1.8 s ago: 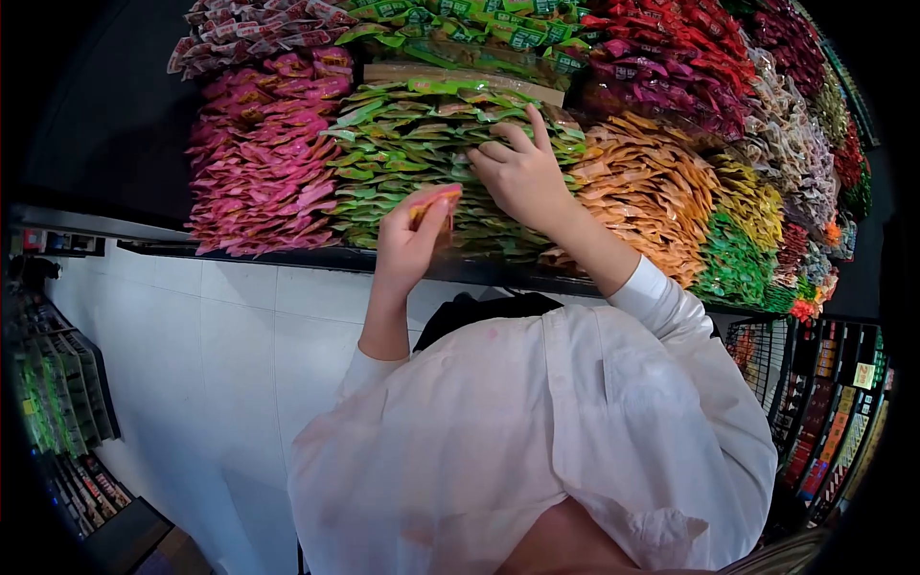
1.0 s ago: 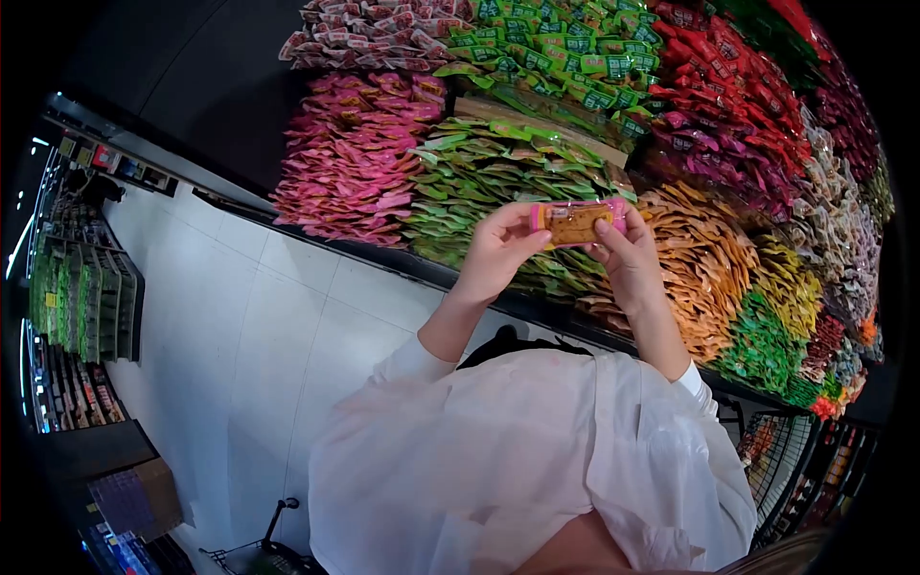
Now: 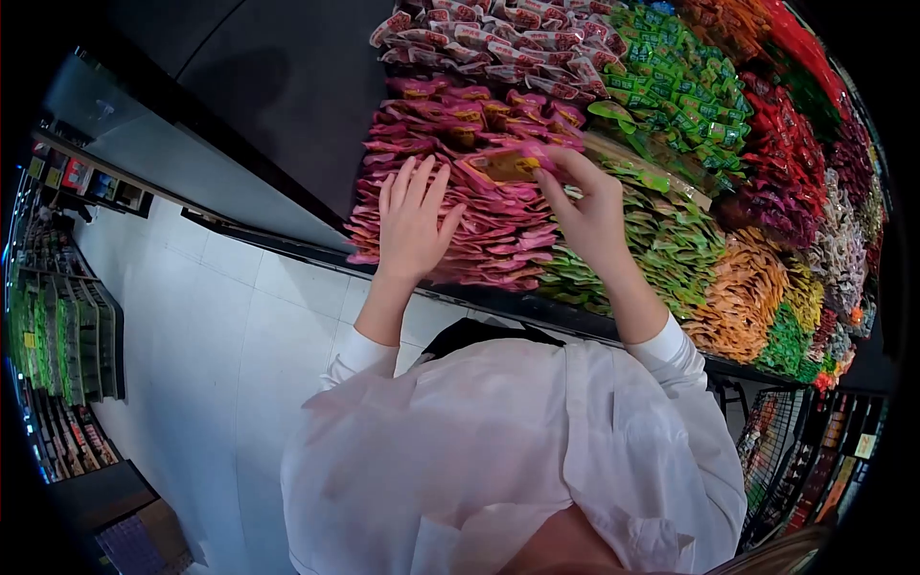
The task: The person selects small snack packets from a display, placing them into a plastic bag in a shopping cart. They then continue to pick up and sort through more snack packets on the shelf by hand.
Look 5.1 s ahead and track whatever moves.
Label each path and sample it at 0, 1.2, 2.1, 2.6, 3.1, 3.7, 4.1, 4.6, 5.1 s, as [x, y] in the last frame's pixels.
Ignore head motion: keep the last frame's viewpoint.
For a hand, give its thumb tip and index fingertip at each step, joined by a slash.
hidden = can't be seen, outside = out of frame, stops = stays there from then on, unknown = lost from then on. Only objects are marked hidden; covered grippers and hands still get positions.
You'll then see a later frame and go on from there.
pink snack packet: [509, 162] [426, 151] hidden hidden hidden hidden hidden hidden hidden
left hand: [460, 207]/[446, 172] [438, 208]/[425, 173] [474, 207]/[467, 169] [744, 348]/[754, 339] [791, 379]/[797, 373] [799, 411]/[801, 409] [790, 438]/[787, 433] stops
right hand: [538, 175]/[539, 152] [437, 162]/[428, 151] [600, 263]/[584, 239] [752, 357]/[757, 352] [790, 382]/[796, 378] [810, 423]/[811, 420] [777, 447]/[776, 446] [762, 435]/[767, 431] [762, 437]/[770, 435]

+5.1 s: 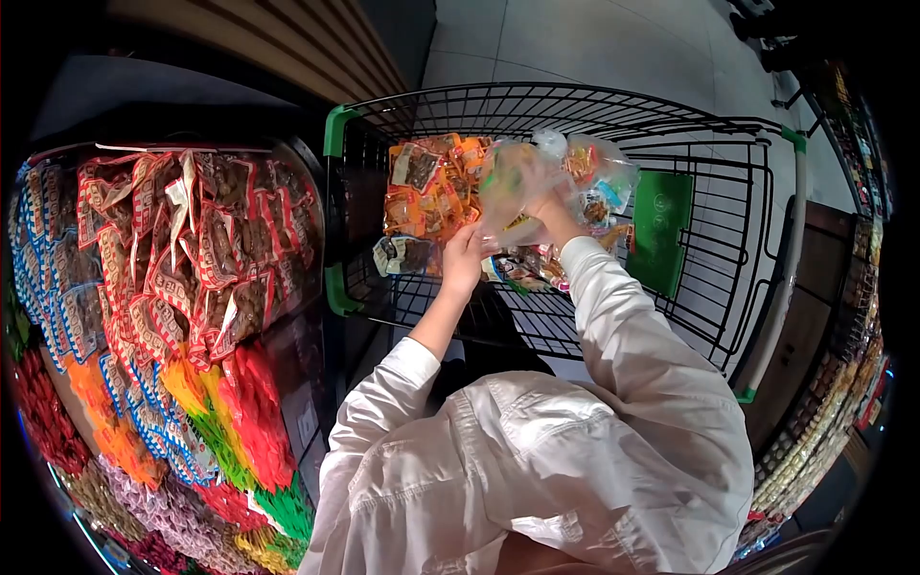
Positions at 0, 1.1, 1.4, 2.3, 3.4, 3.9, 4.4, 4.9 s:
bunch of mostly green snack packets: hidden hidden [520, 216] [520, 334] outside stops
yellow snack packet: hidden hidden hidden [539, 332] outside outside outside outside
left hand: [482, 228]/[489, 223] [480, 236]/[488, 230] [487, 241]/[486, 230] [329, 293]/[406, 222] outside outside outside outside
right hand: [507, 199]/[512, 156] [508, 196]/[501, 180] [523, 201]/[515, 187] [538, 323]/[524, 286] outside outside outside outside

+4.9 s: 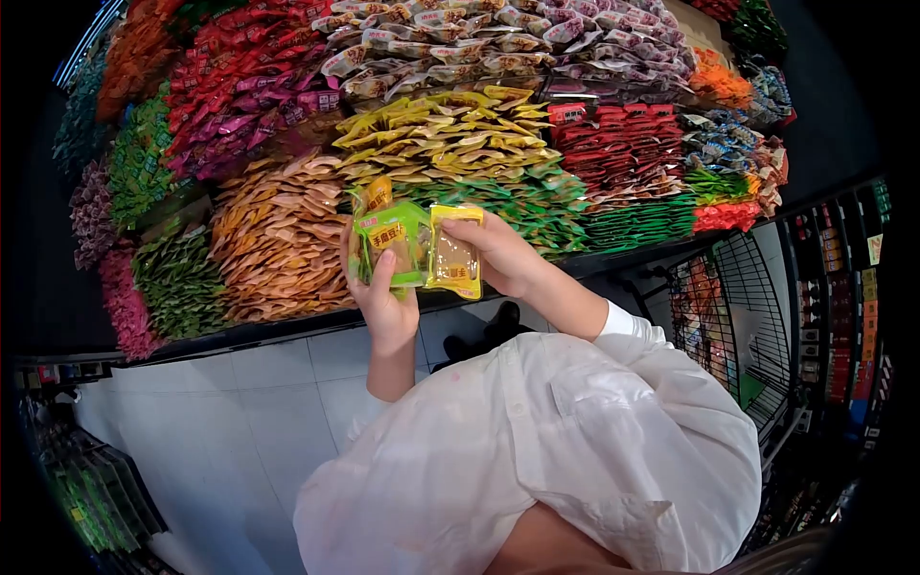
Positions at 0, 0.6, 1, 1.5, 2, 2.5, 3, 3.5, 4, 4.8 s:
bunch of mostly green snack packets: [390, 241] [384, 255] [369, 265] [312, 270] [300, 277] [298, 283] [297, 272] [302, 265] [332, 279] [334, 272]
yellow snack packet: [456, 250] [550, 161] [495, 172] [428, 150] [428, 157] [373, 171] hidden hidden hidden hidden
orange snack packet: [378, 197] [366, 212] [353, 223] [300, 231] [296, 234] [295, 243] [296, 228] [314, 214] [349, 230] [386, 209]
left hand: [391, 253]/[353, 220] [379, 266]/[343, 250] [367, 276]/[333, 259] [304, 282]/[285, 254] [294, 289]/[279, 252] [293, 296]/[278, 256] [284, 281]/[278, 249] [281, 282]/[297, 242] [322, 290]/[318, 234] [333, 283]/[309, 244]
right hand: [445, 219]/[444, 218] [560, 152]/[543, 134] [515, 193]/[505, 128] [446, 153]/[434, 131] [442, 168]/[428, 156] [391, 185]/[369, 172] [381, 198]/[365, 179] [373, 193]/[370, 173] [357, 220]/[348, 204] [407, 196]/[401, 175]

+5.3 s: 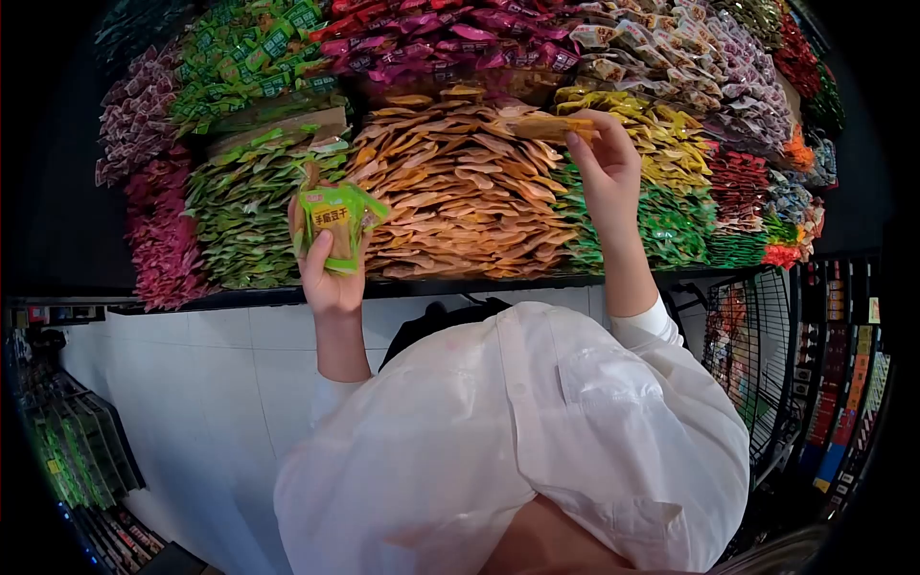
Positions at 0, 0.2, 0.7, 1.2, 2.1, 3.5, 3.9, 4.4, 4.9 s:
bunch of mostly green snack packets: [335, 223] [342, 222] [313, 224] [308, 225] [312, 226] [403, 213] [361, 239] [199, 276] [191, 263]
orange snack packet: [551, 128] [496, 136] [410, 146] [387, 154] hidden hidden hidden hidden hidden
green snack packet: hidden hidden hidden hidden hidden [439, 189] [419, 227] [248, 215] [206, 202]
left hand: [327, 234]/[299, 194] [331, 230]/[315, 184] [303, 231]/[289, 189] [299, 234]/[284, 192] [299, 233]/[286, 190] [401, 224]/[382, 175] [376, 253]/[347, 204] [195, 285]/[182, 253] [184, 275]/[177, 244]
right hand: [568, 135]/[570, 116] [514, 142]/[506, 124] [436, 150]/[420, 130] [406, 161]/[388, 147] [411, 172]/[393, 149] [458, 166]/[458, 144] [438, 213]/[436, 193] [266, 208]/[260, 190] [225, 204]/[210, 195]

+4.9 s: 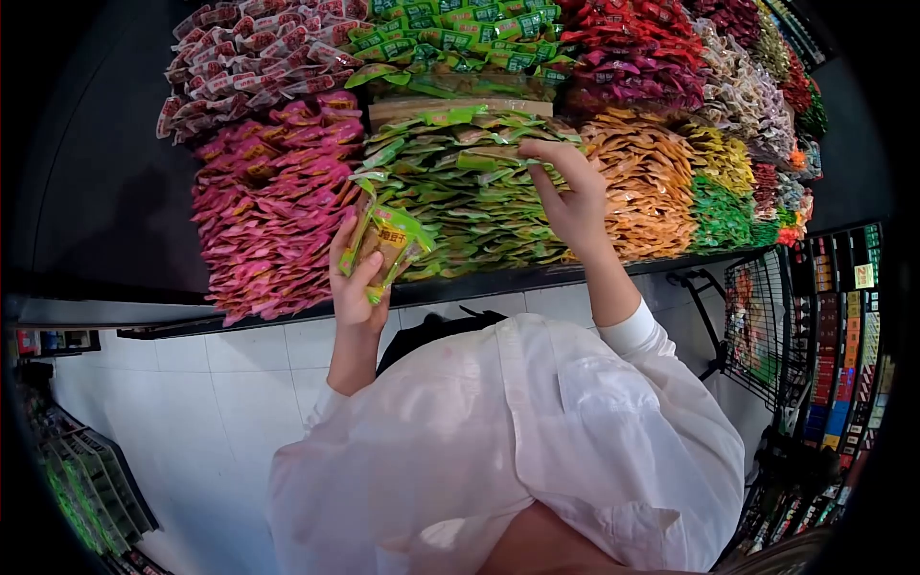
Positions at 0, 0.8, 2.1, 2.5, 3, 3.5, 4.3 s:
bunch of mostly green snack packets: [385, 240] [386, 235] [376, 234] [371, 236] [379, 233] [405, 231] [387, 233]
green snack packet: [496, 157] [462, 139] hidden hidden hidden hidden hidden
green snack packet: hidden hidden hidden hidden hidden [436, 204] [545, 186]
left hand: [376, 256]/[350, 216] [377, 249]/[359, 208] [368, 249]/[348, 208] [364, 250]/[345, 208] [372, 247]/[352, 204] [385, 222]/[386, 183] [374, 238]/[358, 218]
right hand: [534, 164]/[526, 149] [471, 173]/[459, 148] [491, 183]/[476, 155] [451, 186]/[435, 159] [434, 181]/[433, 165] [419, 221]/[430, 189] [564, 195]/[563, 178]

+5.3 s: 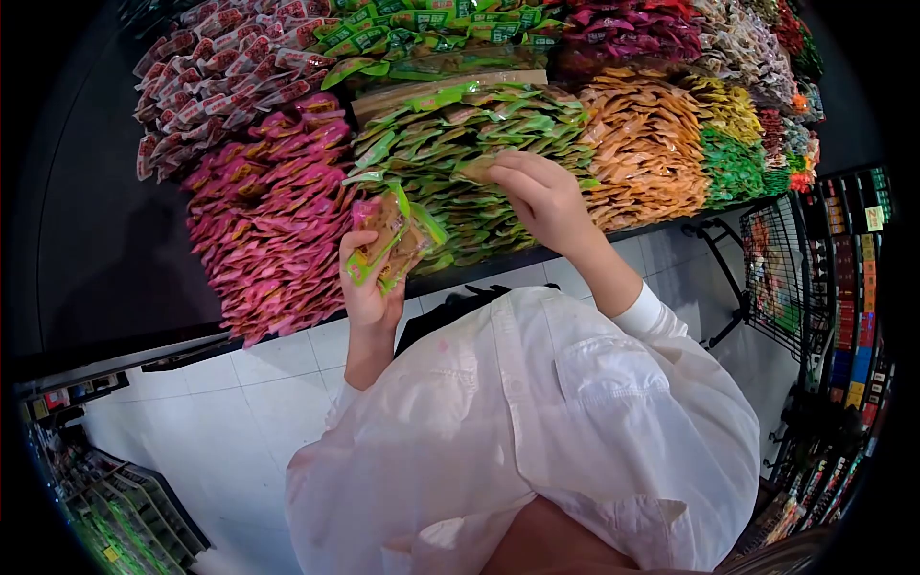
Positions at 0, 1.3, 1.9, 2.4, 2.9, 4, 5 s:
bunch of mostly green snack packets: [394, 239] [403, 239] [410, 191] [406, 196] [384, 229] [467, 227] [461, 225]
green snack packet: [480, 170] [472, 141] hidden hidden hidden hidden hidden
green snack packet: hidden hidden [433, 220] [460, 242] [531, 188] [519, 123] [494, 127]
left hand: [385, 250]/[366, 233] [386, 249]/[371, 233] [381, 203]/[408, 175] [383, 209]/[400, 182] [349, 217]/[373, 192] [478, 200]/[465, 194] [467, 193]/[462, 187]
right hand: [509, 184]/[490, 169] [482, 163]/[473, 142] [462, 196]/[471, 185] [477, 247]/[476, 208] [533, 187]/[520, 155] [546, 137]/[543, 115] [492, 152]/[487, 133]

